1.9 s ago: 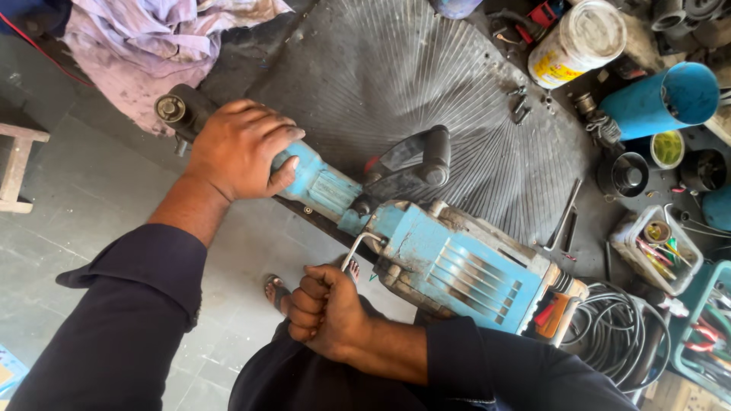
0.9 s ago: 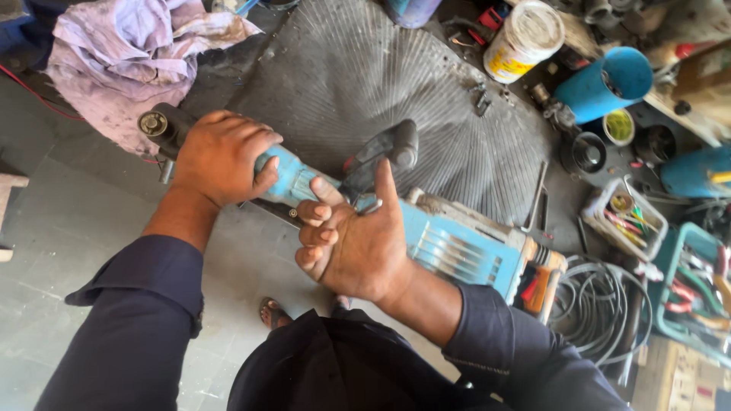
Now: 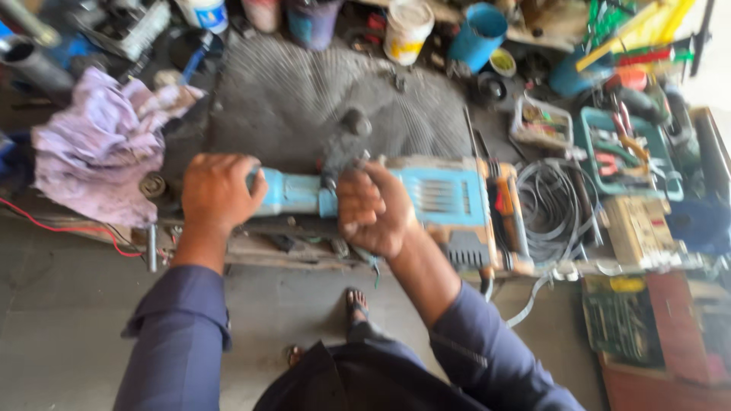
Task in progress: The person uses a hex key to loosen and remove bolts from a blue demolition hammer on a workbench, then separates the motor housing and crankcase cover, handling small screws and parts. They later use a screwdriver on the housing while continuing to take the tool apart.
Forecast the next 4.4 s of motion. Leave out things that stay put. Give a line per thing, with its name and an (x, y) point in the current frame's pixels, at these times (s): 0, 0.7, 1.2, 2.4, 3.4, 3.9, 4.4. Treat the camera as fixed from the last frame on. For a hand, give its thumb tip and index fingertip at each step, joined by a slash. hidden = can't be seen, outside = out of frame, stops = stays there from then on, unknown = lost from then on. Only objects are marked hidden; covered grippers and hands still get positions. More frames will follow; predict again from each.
long silver L-shaped hex key: (361, 163) (341, 190) (335, 151) (333, 185) (330, 211) (333, 238) (321, 256)
left hand: (270, 163)/(262, 154) (343, 197)/(337, 192) (341, 160)/(338, 177) (327, 194)/(329, 178) (333, 213)/(326, 204) (335, 206)/(320, 191) (334, 202)/(325, 187)
right hand: (359, 160)/(370, 183) (393, 239)/(403, 203) (395, 240)/(402, 207) (396, 238)/(402, 210) (395, 237)/(399, 207) stops

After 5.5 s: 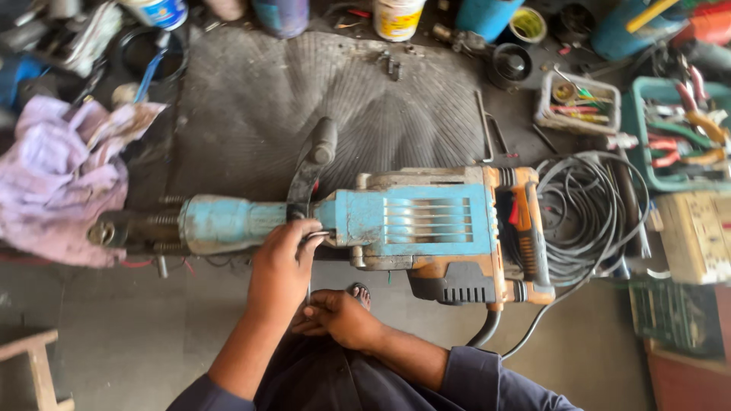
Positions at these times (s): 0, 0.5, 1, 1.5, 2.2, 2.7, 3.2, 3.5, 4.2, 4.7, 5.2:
long silver L-shaped hex key: (310, 280) (316, 277) (318, 271) (323, 289) (315, 192) (330, 211) (288, 288) (293, 272) (320, 268) stops
left hand: (319, 237)/(313, 223) (324, 246)/(325, 238) (329, 242)/(326, 234) (318, 248)/(332, 234) (324, 223)/(320, 214) (317, 232)/(313, 222) (290, 260)/(314, 235) (302, 243)/(301, 234) (327, 245)/(322, 238) (329, 245)/(329, 234) (326, 247)/(336, 234)
right hand: (306, 308)/(298, 310) (312, 302)/(306, 307) (324, 283)/(322, 277) (325, 328)/(320, 344) outside outside outside (295, 399)/(311, 372) (318, 286)/(316, 283) (321, 285)/(322, 280) (329, 284)/(329, 280)

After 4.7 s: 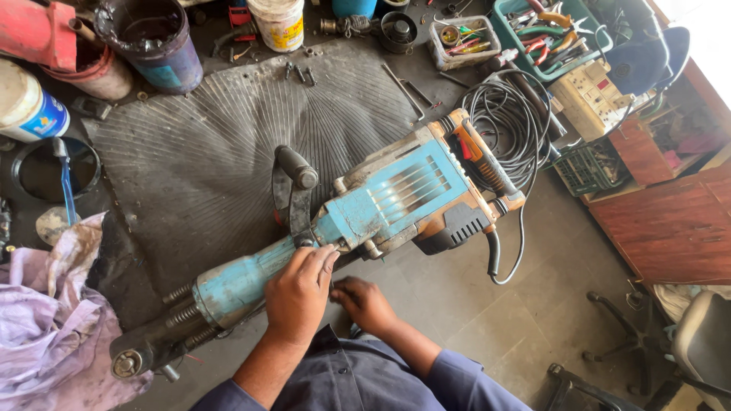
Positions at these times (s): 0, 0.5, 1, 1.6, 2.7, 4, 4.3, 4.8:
long silver L-shaped hex key: (331, 280) (334, 280) (337, 274) (350, 273) (299, 209) (352, 310) (332, 284) (332, 278)
left hand: (336, 256)/(330, 248) (332, 260)/(335, 244) (327, 282)/(324, 262) (351, 271)/(315, 246) (309, 209)/(291, 196) (338, 307)/(334, 288) (331, 264)/(326, 256) (330, 261)/(333, 249)
right hand: (336, 295)/(333, 291) (342, 290)/(339, 287) (343, 287)/(342, 283) (419, 305)/(379, 303) (346, 333)/(347, 334) (359, 326)/(349, 324) (337, 299)/(333, 295) (333, 286)/(330, 282)

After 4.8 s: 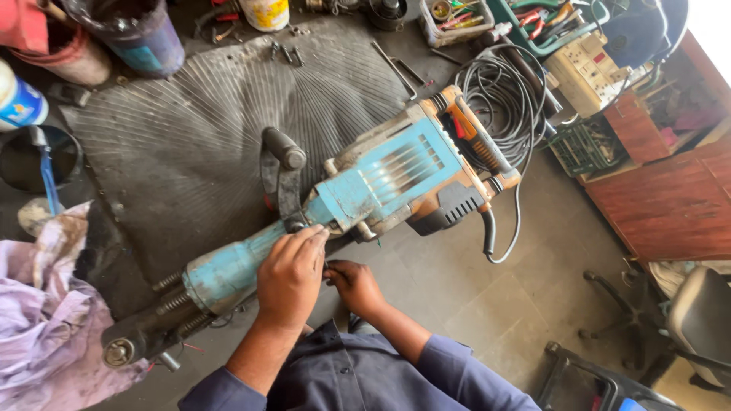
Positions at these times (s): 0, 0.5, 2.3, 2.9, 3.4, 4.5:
long silver L-shaped hex key: (326, 263) (334, 268) (307, 190) (345, 267) (321, 260) (321, 255)
left hand: (321, 244)/(324, 232) (324, 242)/(322, 234) (310, 232)/(297, 235) (335, 271)/(330, 253) (317, 254)/(315, 234) (320, 251)/(317, 224)
right hand: (327, 271)/(324, 267) (340, 284)/(336, 284) unknown

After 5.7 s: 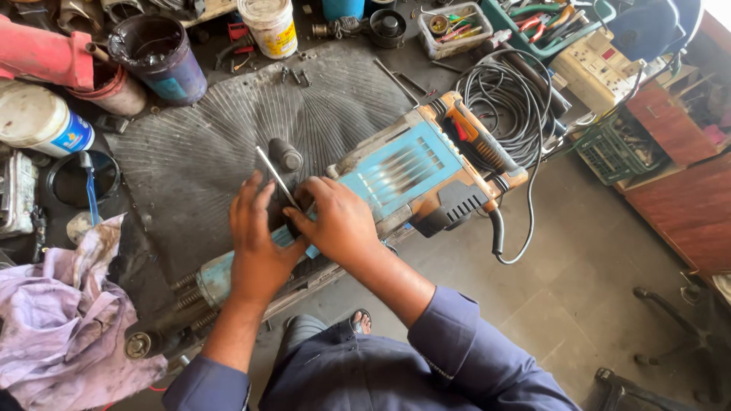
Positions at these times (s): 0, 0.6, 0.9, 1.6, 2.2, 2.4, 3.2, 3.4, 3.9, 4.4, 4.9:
long silver L-shaped hex key: (280, 183) (277, 183) (340, 282) (337, 275) (331, 255) (331, 255) (349, 278) (304, 195) (286, 182) (274, 201) (337, 316)
left hand: (305, 233)/(270, 185) (315, 249)/(273, 188) (326, 253)/(284, 190) (320, 263)/(303, 200) (322, 250)/(318, 234) (322, 250)/(320, 233) (318, 255)/(307, 202) (321, 253)/(257, 187) (315, 248)/(273, 180) (318, 255)/(281, 185) (310, 237)/(291, 188)
right hand: (288, 212)/(304, 200) (288, 220)/(301, 212) (334, 296)/(323, 284) (341, 289)/(337, 277) (339, 270)/(339, 260) (339, 270)/(338, 260) (351, 265)/(349, 295) (344, 213)/(319, 225) (297, 214)/(309, 210) (290, 235)/(301, 222) (342, 322)/(327, 316)

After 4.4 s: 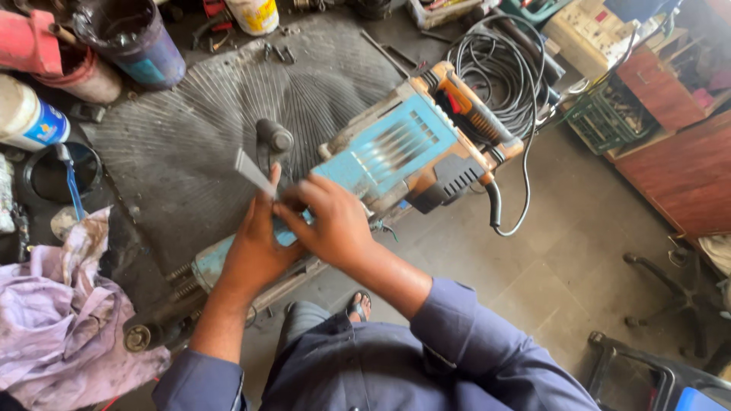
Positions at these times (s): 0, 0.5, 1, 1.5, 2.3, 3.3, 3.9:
long silver L-shaped hex key: (263, 183) (336, 296) (319, 250) (322, 238) (345, 258) (285, 174) (282, 181)
left hand: (313, 237)/(270, 166) (303, 218)/(280, 169) (315, 228)/(308, 199) (315, 230)/(312, 212) (317, 239)/(282, 172) (297, 174)/(272, 156) (279, 166)/(257, 134)
right hand: (283, 217)/(293, 203) (341, 302)/(325, 296) (327, 267)/(326, 254) (324, 250)/(323, 240) (354, 225)/(334, 262) (373, 282)/(368, 271) (365, 272)/(356, 267)

